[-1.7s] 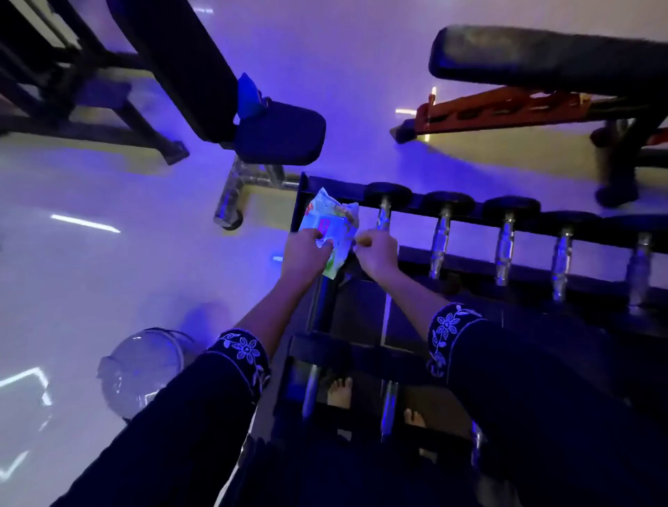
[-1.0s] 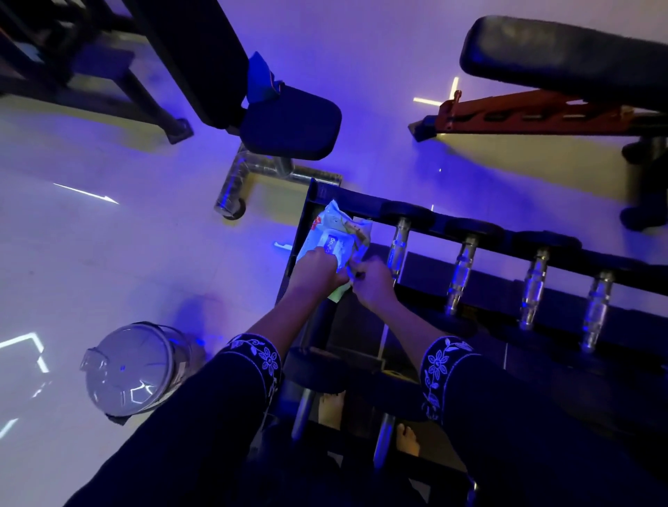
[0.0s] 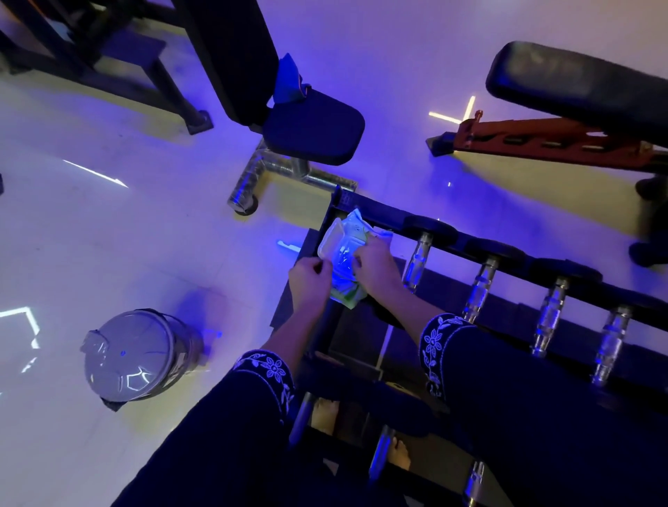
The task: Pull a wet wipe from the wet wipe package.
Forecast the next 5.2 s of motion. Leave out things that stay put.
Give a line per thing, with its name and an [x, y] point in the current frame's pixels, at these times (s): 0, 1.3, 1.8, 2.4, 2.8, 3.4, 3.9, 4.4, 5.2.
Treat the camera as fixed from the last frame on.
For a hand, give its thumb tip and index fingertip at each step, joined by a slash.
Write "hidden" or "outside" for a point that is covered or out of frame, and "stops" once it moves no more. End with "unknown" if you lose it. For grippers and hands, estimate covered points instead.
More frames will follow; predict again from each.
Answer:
white wet wipe: hidden hidden [366, 258] [360, 258] [373, 258] [368, 269] [375, 276] [383, 309] [447, 305]
left hand: [324, 262]/[324, 278] [329, 261]/[325, 279] [330, 267]/[331, 256] [334, 267]/[333, 254] [331, 268]/[333, 256] [332, 270]/[333, 257] [332, 274]/[334, 258] [332, 274]/[334, 261] [355, 295]/[358, 267]
right hand: [357, 258]/[361, 264] [364, 262]/[358, 263] [369, 265]/[372, 265] [362, 260]/[359, 268] [386, 255]/[380, 255] [377, 274]/[380, 285] [385, 296]/[388, 304] [429, 312]/[418, 310] [454, 298]/[459, 278]

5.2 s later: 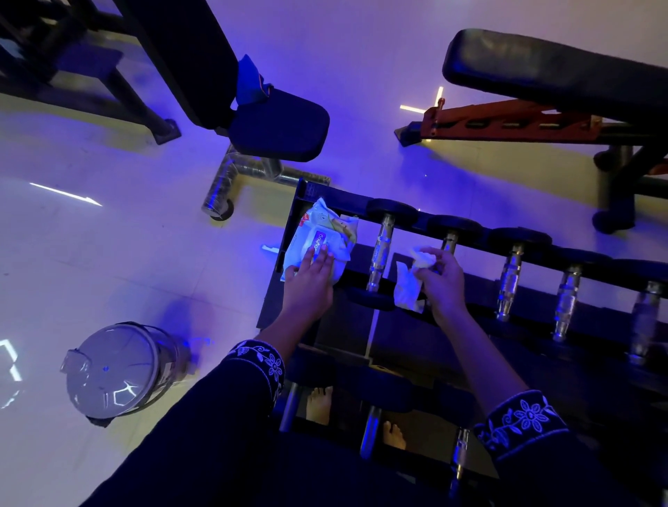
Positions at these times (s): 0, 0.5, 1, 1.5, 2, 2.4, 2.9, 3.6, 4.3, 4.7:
white wet wipe: [411, 280] [404, 272] [378, 284] [360, 276] [356, 260] [361, 264] [337, 265] [376, 242] [373, 260] [354, 258]
left hand: [326, 281]/[327, 254] [326, 286]/[327, 251] [300, 297]/[322, 266] [304, 299]/[322, 263] [306, 298]/[315, 259] [324, 277]/[317, 253] [314, 251]/[306, 255] [316, 262]/[302, 251] [333, 298]/[312, 262] [327, 289]/[311, 251]
right hand: [417, 273]/[420, 254] [409, 270]/[409, 257] [392, 257]/[386, 267] [340, 245]/[349, 244] [342, 227]/[343, 218] [358, 236]/[357, 225] [338, 259]/[338, 248] [386, 230]/[395, 227] [357, 220]/[363, 231] [338, 225]/[345, 226]

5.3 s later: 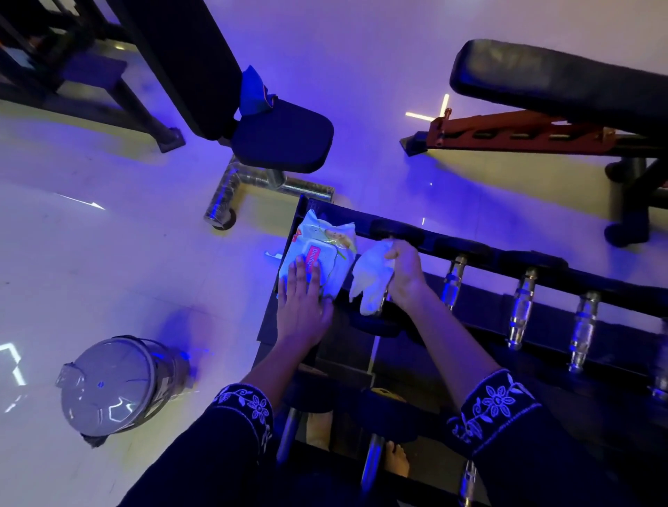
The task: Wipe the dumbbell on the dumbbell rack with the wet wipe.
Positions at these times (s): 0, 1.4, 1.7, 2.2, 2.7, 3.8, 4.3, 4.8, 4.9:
white wet wipe: [373, 274] [391, 261] [382, 292] [379, 289] [386, 296] [396, 282] [395, 262] [391, 262] [386, 267]
left hand: [327, 297]/[312, 264] [374, 343]/[365, 316] stops
right hand: [384, 255]/[385, 252] [392, 261]/[396, 257] [381, 305]/[386, 299] [383, 305]/[383, 298] [381, 313]/[384, 304] [398, 280]/[403, 273] [405, 271]/[408, 262] [384, 260]/[390, 269] [381, 273]/[388, 278]

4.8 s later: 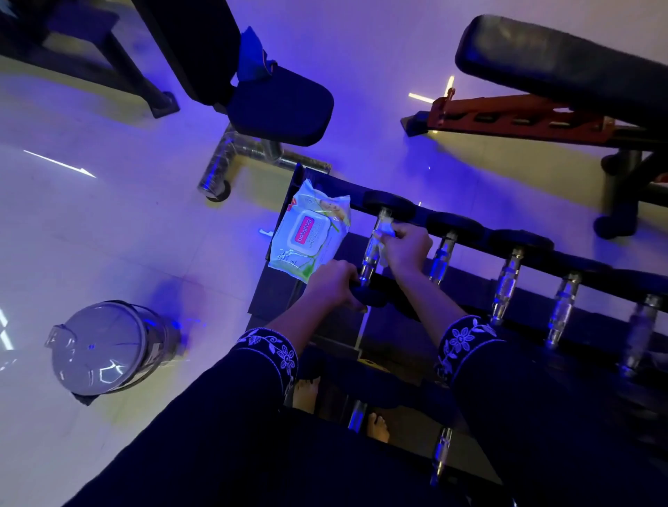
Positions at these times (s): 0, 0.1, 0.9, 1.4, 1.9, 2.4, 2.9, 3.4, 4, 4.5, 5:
white wet wipe: [384, 234] [379, 239] [370, 233] [397, 249] [392, 252] [388, 252] [391, 238] [380, 251] [381, 244] [395, 229] [398, 236]
small black dumbbell with chrome handle: [375, 247] [375, 247] [375, 247] [385, 248] [385, 249] stops
left hand: [365, 313]/[356, 286] [365, 313]/[355, 285] [361, 309]/[355, 283] [375, 299]/[375, 288] [350, 301]/[359, 293] [369, 301]/[373, 298] [362, 309]/[376, 287] stops
right hand: [377, 233]/[383, 241] [373, 245]/[380, 250] [396, 242]/[393, 232] [390, 239]/[399, 236] [385, 246]/[400, 243] [382, 256]/[391, 256] [396, 244]/[397, 239] [396, 251]/[391, 243] [404, 245]/[398, 238] [397, 232]/[398, 225] [398, 238]/[401, 235]

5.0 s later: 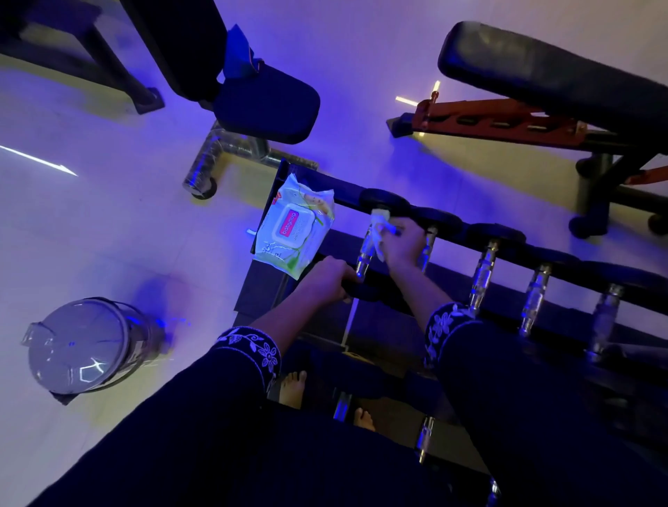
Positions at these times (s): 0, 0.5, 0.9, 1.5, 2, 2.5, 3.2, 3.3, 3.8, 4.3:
white wet wipe: [380, 229] [384, 233] [441, 249] [426, 235] [433, 236] [442, 250] [421, 267] [421, 255] [435, 241] [434, 249]
left hand: [344, 301]/[358, 279] [343, 299]/[358, 279] [386, 316]/[403, 291] [403, 315]/[393, 287] [420, 320]/[382, 295] stops
right hand: [381, 231]/[383, 228] [391, 242]/[387, 234] [444, 256]/[452, 248] [429, 237]/[433, 235] [439, 244]/[439, 240] [447, 262]/[452, 256] [438, 265]/[425, 260] [443, 254]/[436, 250] [430, 244]/[442, 247] [428, 243]/[447, 250]

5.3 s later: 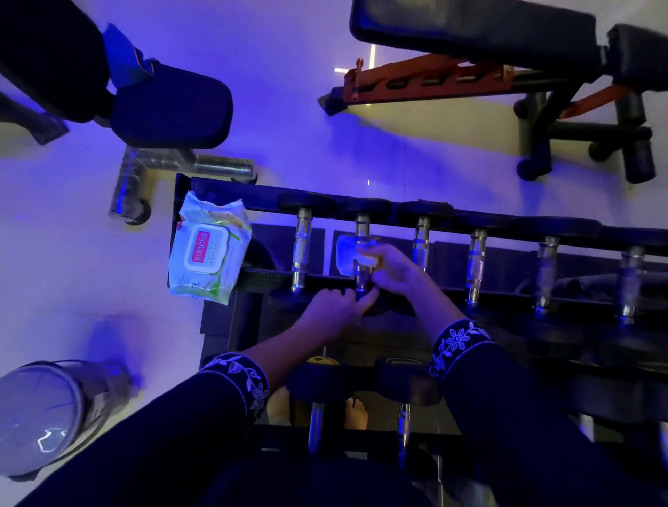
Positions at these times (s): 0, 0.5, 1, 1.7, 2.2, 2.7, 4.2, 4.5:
white wet wipe: [353, 254] [357, 257] [361, 236] [354, 259] [345, 260] [370, 255] [352, 244] [363, 262]
left hand: [347, 331]/[360, 307] [351, 317]/[363, 292] [345, 319]/[333, 296] [339, 315]/[333, 287] stops
right hand: [359, 249]/[359, 251] [353, 251]/[369, 247] [368, 238]/[369, 241] [360, 258]/[355, 262] [371, 244]/[354, 248] [368, 272]/[365, 268] [374, 259]/[366, 245] [372, 267]/[364, 270]

